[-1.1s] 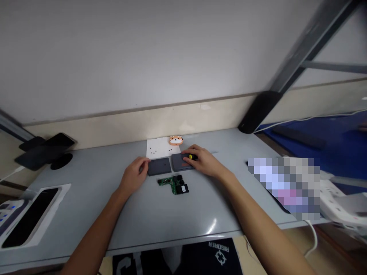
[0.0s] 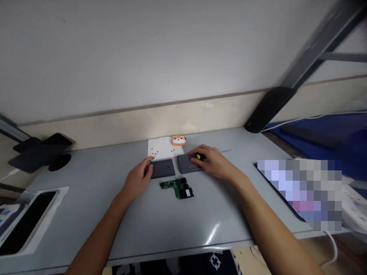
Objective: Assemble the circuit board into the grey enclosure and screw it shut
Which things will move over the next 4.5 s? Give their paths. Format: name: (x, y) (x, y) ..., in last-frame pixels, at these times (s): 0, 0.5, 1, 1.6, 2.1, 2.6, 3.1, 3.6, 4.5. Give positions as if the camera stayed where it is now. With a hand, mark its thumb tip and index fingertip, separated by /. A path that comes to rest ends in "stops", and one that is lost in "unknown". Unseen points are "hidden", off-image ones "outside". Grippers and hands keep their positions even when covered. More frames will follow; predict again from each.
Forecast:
black and yellow screwdriver: (201, 157) (196, 163) (190, 197) (181, 170) (179, 172) (179, 174) (199, 146) (196, 143) (194, 142)
green circuit board: (178, 187) (178, 187) (176, 192) (167, 166) (166, 169) (167, 172) (169, 174) stops
dark grey enclosure base tray: (163, 168) (164, 169) (164, 170) (160, 171) (160, 172) (161, 175) (165, 177) (167, 176) (168, 177)
left hand: (152, 166)/(154, 159) (152, 167)/(155, 160) (146, 168)/(151, 168) (149, 168)/(153, 166) (150, 168)/(155, 165) (149, 171)/(153, 170) (147, 168)/(151, 164) (170, 181)/(174, 165) (171, 183)/(177, 168)
right hand: (193, 160)/(189, 155) (188, 165)/(182, 163) (183, 204)/(178, 195) (173, 177)/(171, 169) (170, 179)/(169, 171) (172, 185)/(171, 175) (191, 146)/(188, 142) (205, 132)/(195, 141) (203, 131)/(195, 140)

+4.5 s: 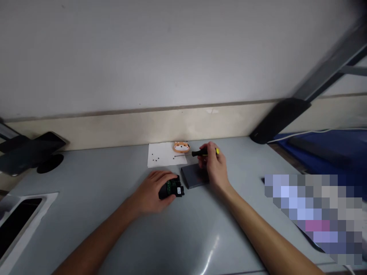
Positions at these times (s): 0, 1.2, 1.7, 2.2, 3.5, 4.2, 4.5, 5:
black and yellow screwdriver: (200, 153) (202, 160) (198, 164) (198, 167) (188, 165) stops
tiny black screw: (174, 156) (170, 175) (169, 178) (170, 180) hidden hidden hidden hidden
left hand: (171, 195)/(179, 179) (166, 181)/(168, 173) (168, 183)/(171, 180) (167, 182)/(171, 182) (174, 194)/(178, 177) stops
right hand: (211, 142)/(201, 150) (212, 145)/(203, 155) (206, 147)/(198, 158) (205, 151)/(198, 162) (188, 163)/(186, 158) (188, 162)/(187, 158) (188, 162)/(186, 157) (186, 165)/(184, 159)

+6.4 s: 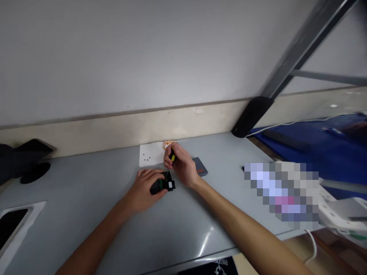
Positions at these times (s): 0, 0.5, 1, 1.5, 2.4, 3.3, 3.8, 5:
black and yellow screwdriver: (173, 157) (173, 159) (175, 161) (174, 160) (173, 158) (180, 156) (178, 156) (171, 159)
right hand: (173, 146)/(170, 154) (175, 150)/(170, 159) (168, 155)/(174, 158) (172, 151)/(176, 154) (178, 143)/(168, 151) (176, 145)/(176, 150) (172, 151)/(173, 154) (176, 145)/(169, 149)

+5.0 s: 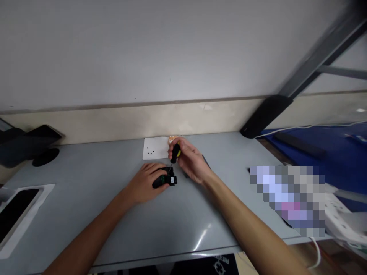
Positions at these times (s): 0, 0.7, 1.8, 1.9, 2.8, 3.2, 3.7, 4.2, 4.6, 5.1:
black and yellow screwdriver: (175, 154) (175, 152) (178, 144) (175, 145) (174, 146) (174, 147) (173, 146) (170, 151) (169, 152) (163, 155)
tiny black screw: (168, 151) (168, 151) (158, 156) (153, 159) (152, 159) (153, 158) (151, 160) (153, 167) (150, 170) (148, 172)
left hand: (166, 183)/(169, 176) (166, 184)/(170, 178) (151, 163)/(150, 163) (152, 164)/(152, 163) (149, 161)/(153, 161) (151, 160)/(154, 160) (151, 160)/(151, 151) (149, 161)/(151, 167) (151, 163)/(153, 168) (152, 165)/(154, 170)
right hand: (181, 141)/(174, 144) (173, 145)/(171, 142) (182, 139)/(183, 136) (179, 140)/(181, 137) (178, 140)/(178, 138) (178, 140)/(179, 139) (178, 141)/(179, 138) (169, 149)/(170, 142) (168, 150)/(169, 144) (162, 155)/(161, 147)

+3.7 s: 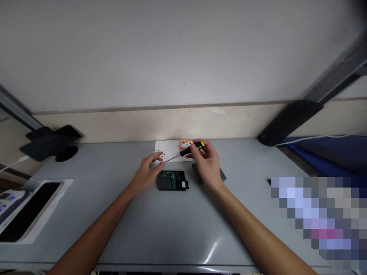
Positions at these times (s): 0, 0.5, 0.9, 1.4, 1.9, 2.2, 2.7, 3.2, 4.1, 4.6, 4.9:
black and yellow screwdriver: (187, 150) (184, 155) (182, 156) (177, 158) (170, 155) (172, 153) (175, 156) (176, 155) (174, 156) (173, 157) (174, 152)
tiny black screw: (164, 163) (166, 171) (164, 173) (162, 174) hidden hidden hidden hidden hidden hidden hidden
left hand: (163, 163)/(163, 154) (161, 164)/(162, 170) (163, 166)/(164, 171) (163, 168)/(165, 173) (163, 168)/(165, 174) (163, 168)/(165, 173) (163, 168)/(164, 174) (163, 168)/(165, 173) (161, 174)/(165, 173) stops
right hand: (192, 145)/(193, 142) (183, 153)/(184, 146) (182, 154)/(183, 148) (176, 158)/(175, 150) (163, 148)/(170, 148) (165, 141)/(161, 142) (177, 138)/(174, 149) (172, 141)/(174, 150) (171, 143)/(172, 147) (170, 141)/(170, 151) (180, 137)/(167, 146)

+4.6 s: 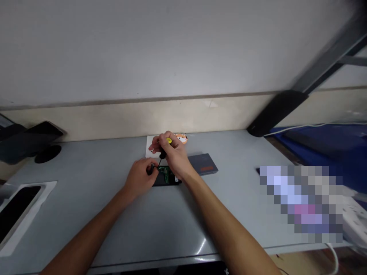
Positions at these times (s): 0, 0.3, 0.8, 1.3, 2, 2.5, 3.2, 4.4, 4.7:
black and yellow screwdriver: (164, 151) (165, 147) (166, 147) (169, 145) (164, 148) (164, 148) (162, 151) (213, 166) (199, 168)
grey enclosure lid with red logo: (202, 164) (202, 164) (202, 164) (202, 164) (202, 164) (202, 164) (202, 164) (199, 165) (186, 170)
left hand: (155, 169)/(158, 169) (155, 170)/(158, 170) (154, 170)/(157, 170) (155, 165)/(158, 170) (154, 166)/(158, 169) (154, 165)/(158, 169) (154, 166)/(158, 169) (156, 186)/(163, 165) (160, 183)/(163, 160)
right hand: (160, 135)/(161, 145) (171, 130)/(157, 141) (170, 130)/(165, 138) (170, 132)/(163, 135) (169, 132)/(158, 138) (167, 134)/(158, 135) (166, 136)/(162, 143) (205, 177)/(195, 160) (193, 180)/(182, 165)

